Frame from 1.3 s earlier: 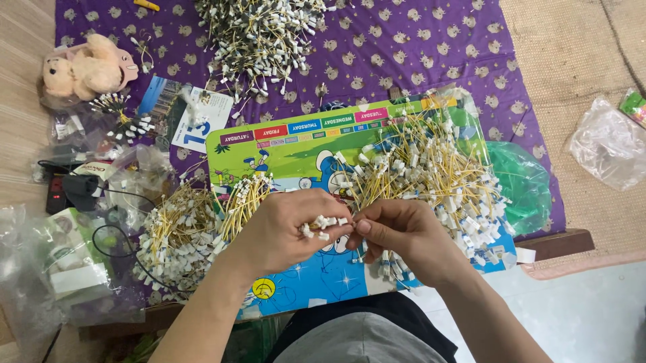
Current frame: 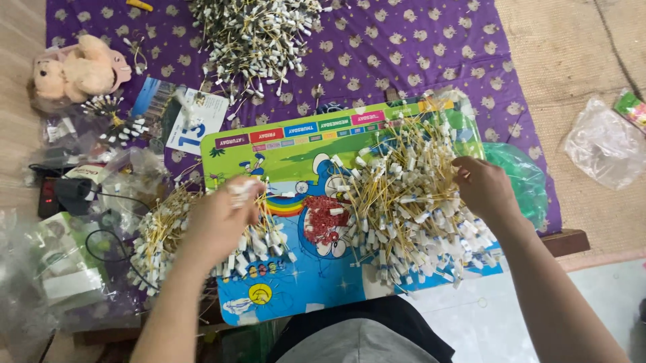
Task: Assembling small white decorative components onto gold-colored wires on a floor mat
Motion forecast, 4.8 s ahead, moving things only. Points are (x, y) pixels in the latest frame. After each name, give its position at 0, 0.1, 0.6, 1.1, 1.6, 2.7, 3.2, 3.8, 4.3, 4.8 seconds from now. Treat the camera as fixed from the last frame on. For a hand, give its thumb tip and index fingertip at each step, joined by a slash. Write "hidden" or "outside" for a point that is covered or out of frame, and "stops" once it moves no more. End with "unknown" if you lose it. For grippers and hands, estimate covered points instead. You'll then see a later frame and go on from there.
bunch of gold wires with white tips: (241, 192) (280, 203) (331, 240) (327, 249) (327, 243) (323, 256) (325, 265) (321, 246) (318, 253) (338, 247)
gold wire with white connector: (459, 174) (457, 168) (526, 196) (451, 263) (351, 255) (352, 245) (346, 255) hidden hidden hidden
gold wire with white connector: hidden hidden hidden hidden hidden hidden hidden hidden (449, 180) (512, 197)
left hand: (253, 194)/(265, 190) (275, 215)/(287, 200) (315, 243)/(323, 243) (315, 250)/(318, 259) (343, 245)/(337, 246) (347, 257)/(353, 244) (337, 264)/(354, 245) (344, 265)/(345, 247) (323, 263)/(320, 268) (335, 257)/(336, 247)
right hand: (459, 176)/(453, 161) (464, 168)/(454, 159) (546, 175)/(544, 165) (454, 255)/(450, 244) (346, 251)/(344, 247) (357, 248)/(355, 224) (354, 250)/(350, 256) (368, 242)/(363, 238) (444, 172)/(443, 169) (512, 181)/(527, 178)

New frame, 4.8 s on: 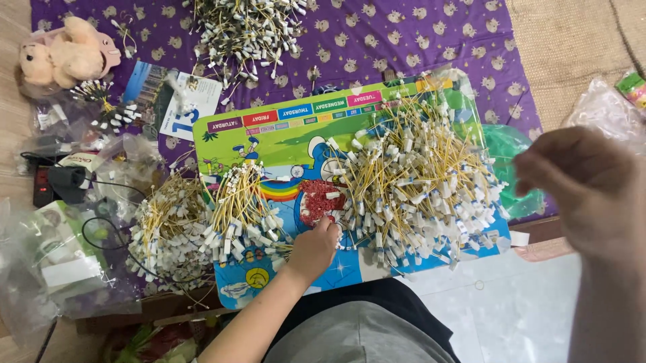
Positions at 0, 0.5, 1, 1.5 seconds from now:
bunch of gold wires with white tips: (336, 233) (330, 226) (334, 238) (324, 239)
gold wire with white connector: (513, 176) (357, 230) (362, 232) (357, 228)
left hand: (334, 243)/(334, 233) (356, 230)/(352, 226) (360, 239)/(363, 229) (355, 242)/(361, 235)
right hand: (513, 160)/(529, 156) (363, 231)/(355, 235) (365, 229)/(366, 233) (364, 229)/(363, 215)

